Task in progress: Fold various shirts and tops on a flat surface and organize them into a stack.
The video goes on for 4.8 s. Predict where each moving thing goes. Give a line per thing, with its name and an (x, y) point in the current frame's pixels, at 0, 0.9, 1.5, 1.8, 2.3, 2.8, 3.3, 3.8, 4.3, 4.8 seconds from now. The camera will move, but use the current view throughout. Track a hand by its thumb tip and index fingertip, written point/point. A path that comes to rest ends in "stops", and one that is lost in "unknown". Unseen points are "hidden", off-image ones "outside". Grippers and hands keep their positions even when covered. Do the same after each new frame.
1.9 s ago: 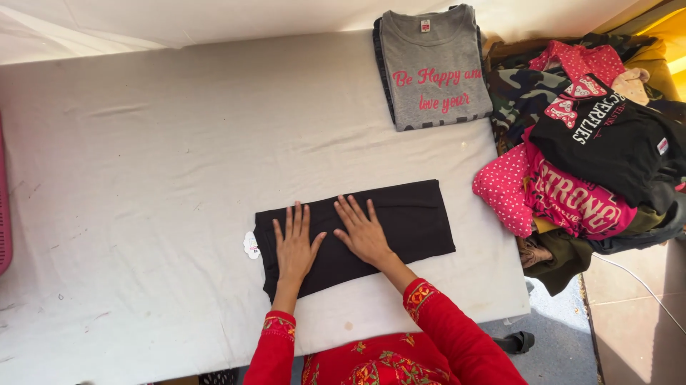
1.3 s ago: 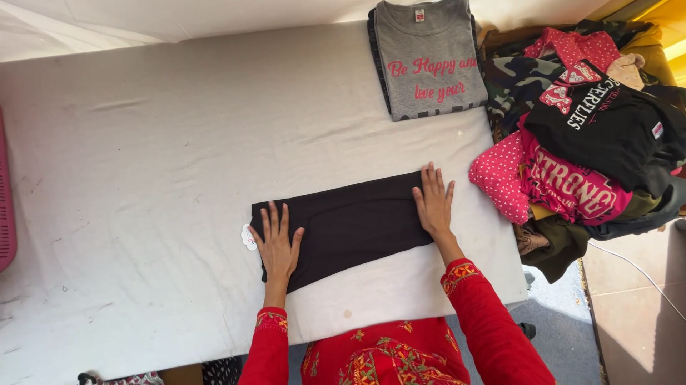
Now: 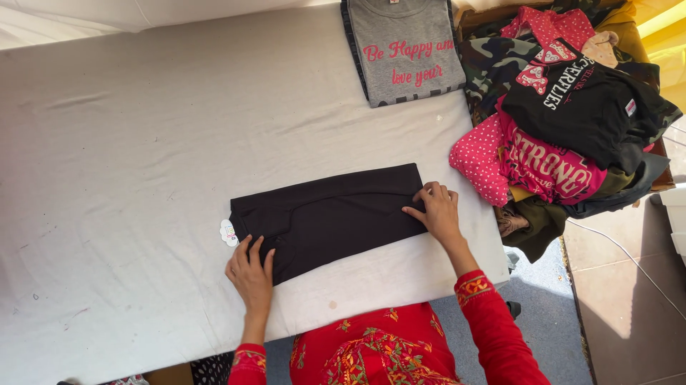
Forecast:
black FENDI T-shirt: (327, 220) (329, 220) (336, 223) (312, 231) (299, 234) (293, 232) (296, 234) (337, 199) (343, 162) (336, 200)
left hand: (279, 254)/(266, 244) (345, 257)/(318, 234) (419, 229)/(411, 224) (349, 254)/(332, 251) (280, 273)/(269, 280) (300, 251)/(277, 231) (280, 222)/(272, 182) (308, 207)/(301, 195) (287, 188)/(307, 178) (323, 244)/(304, 238)
right hand: (406, 209)/(415, 198) (419, 200)/(432, 180) (401, 172)/(409, 162) (323, 192)/(320, 170) (249, 225)/(248, 206) (309, 228)/(313, 198) (331, 251)/(342, 232) (373, 182)/(378, 180) (400, 187)/(395, 176) (387, 209)/(391, 195)

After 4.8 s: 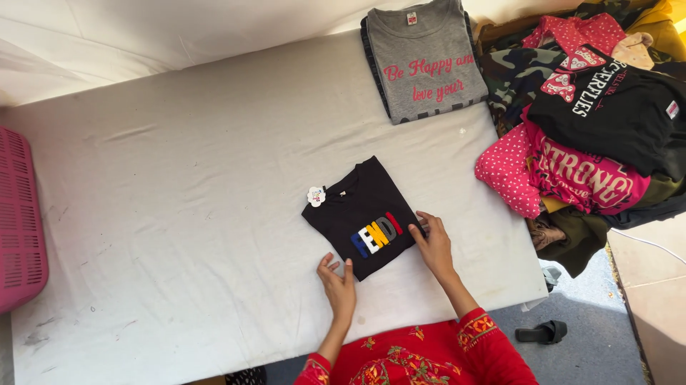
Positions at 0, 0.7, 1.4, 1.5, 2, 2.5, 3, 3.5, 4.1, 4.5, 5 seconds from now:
black FENDI T-shirt: (362, 217) (367, 238) (367, 238) (369, 240) (373, 210) (366, 209) (366, 209) (366, 209) (369, 222) (376, 233) (401, 227)
left hand: (350, 260)/(331, 254) (374, 245)/(353, 221) (371, 250)/(366, 228) (349, 236)/(335, 222) (341, 187)/(319, 177) (373, 242)/(354, 218) (345, 271)/(345, 261) (352, 268)/(335, 250) (388, 276)/(359, 249) (410, 265)/(411, 239) (392, 258)/(358, 231)
right hand: (413, 225)/(416, 211) (369, 238)/(378, 208) (385, 230)/(383, 210) (406, 212)/(405, 196) (384, 181)/(397, 173) (372, 226)/(382, 195) (412, 249)/(406, 239) (407, 249)/(419, 228) (402, 257)/(418, 236) (434, 239)/(400, 232) (445, 205)/(423, 194)

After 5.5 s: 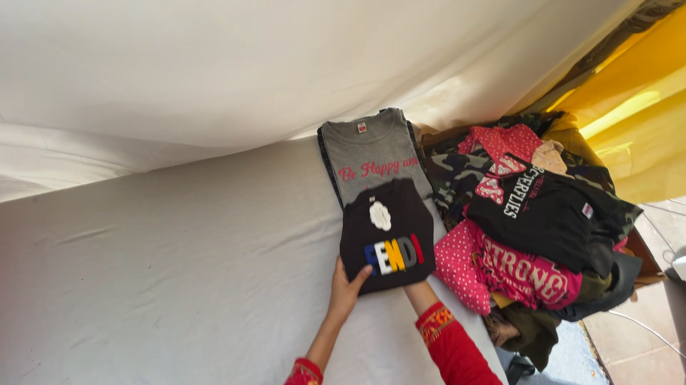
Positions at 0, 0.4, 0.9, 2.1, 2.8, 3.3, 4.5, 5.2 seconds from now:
black FENDI T-shirt: (387, 235) (361, 159) (375, 187) (387, 182) stops
black butterfly print T-shirt: (541, 212) (541, 212) (541, 212) (541, 212) (599, 209) (451, 307) outside (190, 305)
left hand: (370, 266)/(355, 244) (349, 195)/(334, 189) (357, 226)/(340, 219) (376, 183)/(355, 162) (359, 355)/(345, 330) (416, 336)/(385, 304) outside outside
right hand: (418, 186)/(398, 178) (418, 175)/(398, 180) (417, 211)/(421, 214) (384, 176)/(395, 153) (631, 195)/(634, 189) (531, 284)/(538, 274) (333, 366)/(320, 352) (387, 199)/(372, 184)

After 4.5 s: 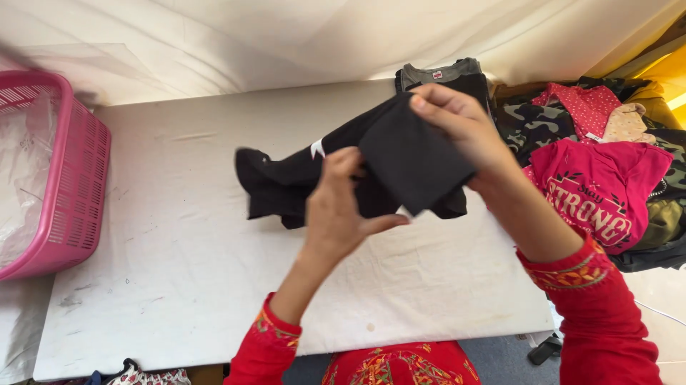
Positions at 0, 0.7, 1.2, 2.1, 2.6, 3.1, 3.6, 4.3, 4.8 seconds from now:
black butterfly print T-shirt: (364, 171) (322, 89) (355, 187) (369, 280) (253, 248) (317, 196) (321, 200) (389, 264) (326, 127)
left hand: (406, 216)/(356, 152) (150, 23)/(175, 30) (318, 274)/(321, 255) (297, 273)/(298, 255) (146, 182)/(136, 169) (347, 251)/(321, 227) (373, 270)/(368, 260) (235, 296)/(230, 280) (159, 129)/(169, 112)
right hand: (418, 100)/(408, 103) (462, 38)/(453, 24) (454, 250)/(445, 246) (508, 347)/(483, 325) (438, 242)/(425, 249) (441, 230)/(458, 218) (367, 270)/(358, 243) (589, 271)/(571, 266) (507, 60)/(491, 62)

